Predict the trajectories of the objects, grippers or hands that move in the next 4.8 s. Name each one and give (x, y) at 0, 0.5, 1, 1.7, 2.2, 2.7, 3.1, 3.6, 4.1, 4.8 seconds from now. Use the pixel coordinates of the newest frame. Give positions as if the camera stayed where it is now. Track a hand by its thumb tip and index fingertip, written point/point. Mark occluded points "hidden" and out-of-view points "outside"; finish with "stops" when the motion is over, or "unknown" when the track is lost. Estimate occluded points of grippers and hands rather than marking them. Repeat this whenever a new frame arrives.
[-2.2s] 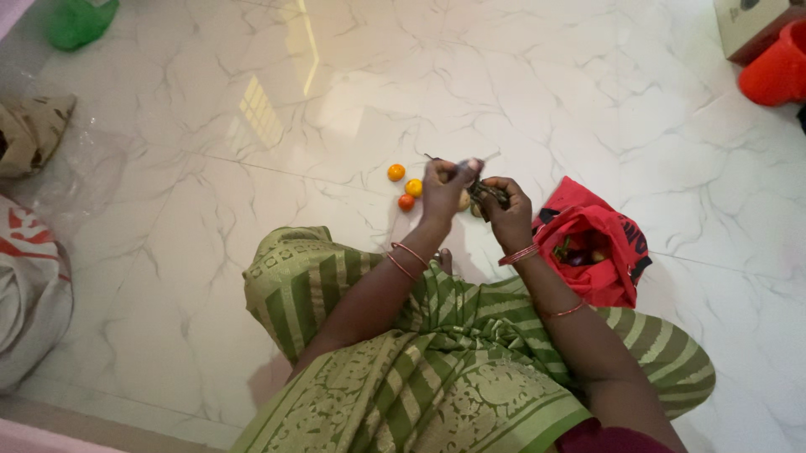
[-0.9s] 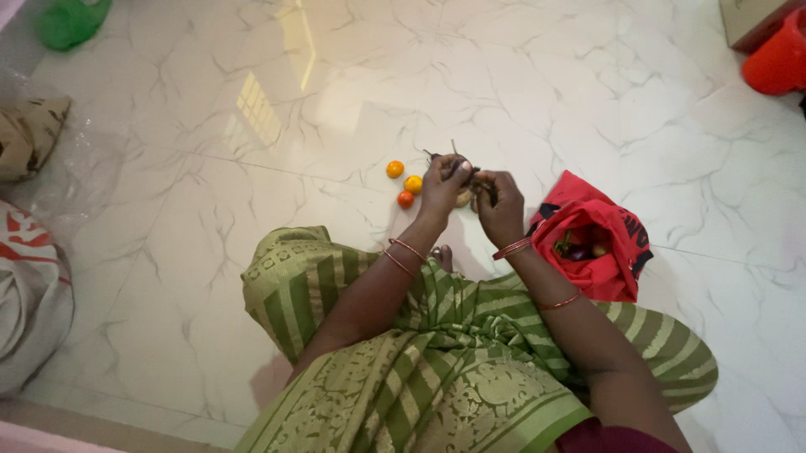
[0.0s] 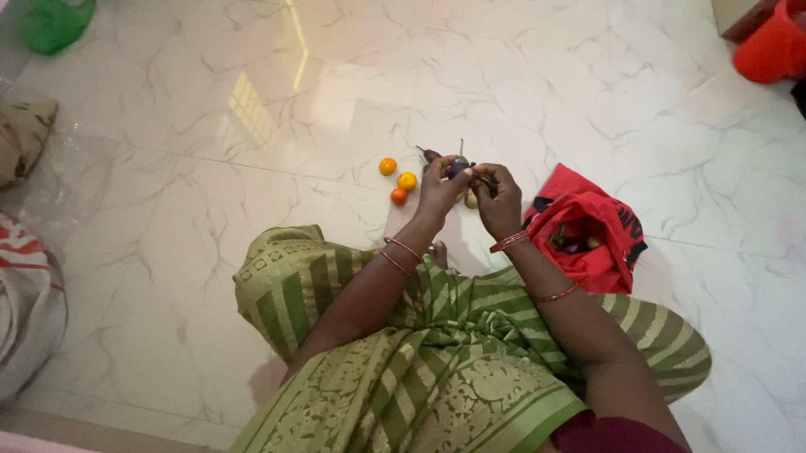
small purple eggplant: (458, 167) (455, 161) (467, 166) (458, 170) (449, 166) (469, 182) (445, 167) (486, 158) (446, 185) (442, 185)
left hand: (466, 172)/(458, 162) (453, 162)/(448, 147) (473, 172)/(464, 155) (471, 174)/(465, 162) (462, 168)/(451, 154) (481, 190)/(481, 164) (463, 170)/(459, 154) (398, 146)/(394, 134) (396, 151)/(392, 141) (397, 152)/(396, 144)
right hand: (475, 179)/(477, 171) (472, 185)/(473, 174) (482, 178)/(484, 167) (481, 180)/(482, 168) (471, 183)/(473, 171) (492, 172)/(493, 159) (462, 183)/(464, 159) (473, 164)/(487, 148) (434, 198)/(444, 178) (452, 190)/(449, 177)

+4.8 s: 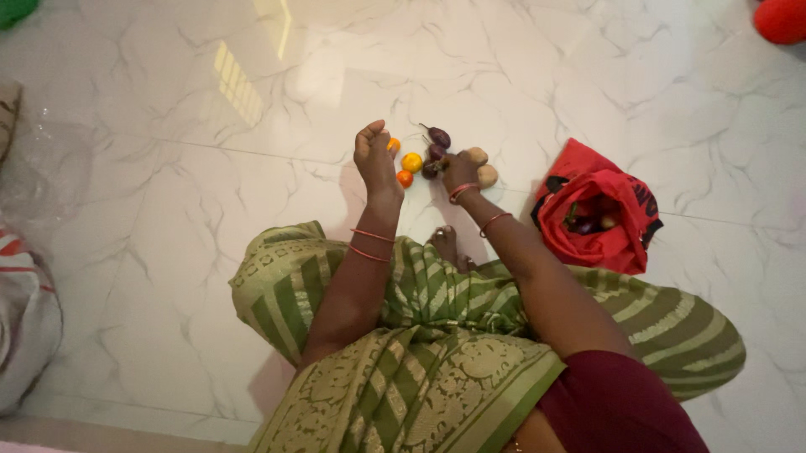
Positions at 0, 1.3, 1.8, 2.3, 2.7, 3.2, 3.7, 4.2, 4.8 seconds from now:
green checked cloth: hidden hidden hidden (526, 207) (480, 214) (480, 169) (490, 155) (479, 170) (462, 162)
large pale potato: (608, 221) hidden hidden (520, 169) (483, 170) (470, 185) (472, 188) (465, 180) (444, 156)
left hand: (385, 134)/(382, 125) (415, 139)/(412, 128) (323, 111)/(301, 94) (369, 118)/(357, 92) (483, 166)/(480, 159) (459, 157)/(467, 158) (467, 163)/(479, 166) (458, 156)/(461, 155) (427, 121)/(421, 127)
right hand: (446, 169)/(442, 156) (563, 211)/(575, 195) (567, 217)/(584, 215) (496, 184)/(500, 157) (457, 188)/(466, 152) (493, 153)/(492, 133) (483, 154)/(490, 137) (461, 183)/(464, 143) (479, 165)/(475, 141)

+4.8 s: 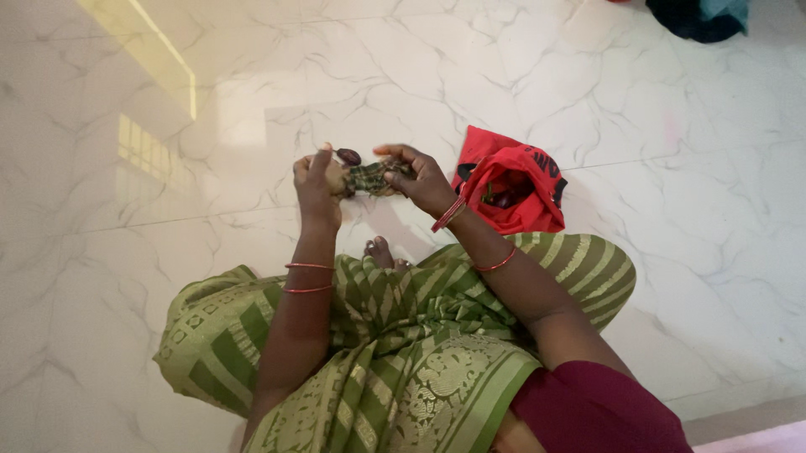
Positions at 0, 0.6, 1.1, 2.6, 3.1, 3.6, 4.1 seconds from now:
green checked cloth: (370, 177) (387, 184) (382, 165) (375, 174) (347, 205) (383, 168) (362, 184)
large pale potato: (335, 177) (367, 170) (363, 161) (359, 175) (333, 171) (359, 165) (350, 165)
left hand: (325, 148)/(323, 154) (376, 167)/(372, 158) (358, 164)/(361, 144) (340, 164)/(348, 153) (309, 163)/(320, 152) (356, 161)/(359, 161) (341, 165)/(338, 147)
right hand: (387, 177)/(377, 155) (389, 163)/(384, 159) (369, 175)/(371, 152) (379, 174)/(370, 160) (356, 209)/(345, 199) (382, 171)/(378, 160) (369, 187)/(360, 173)

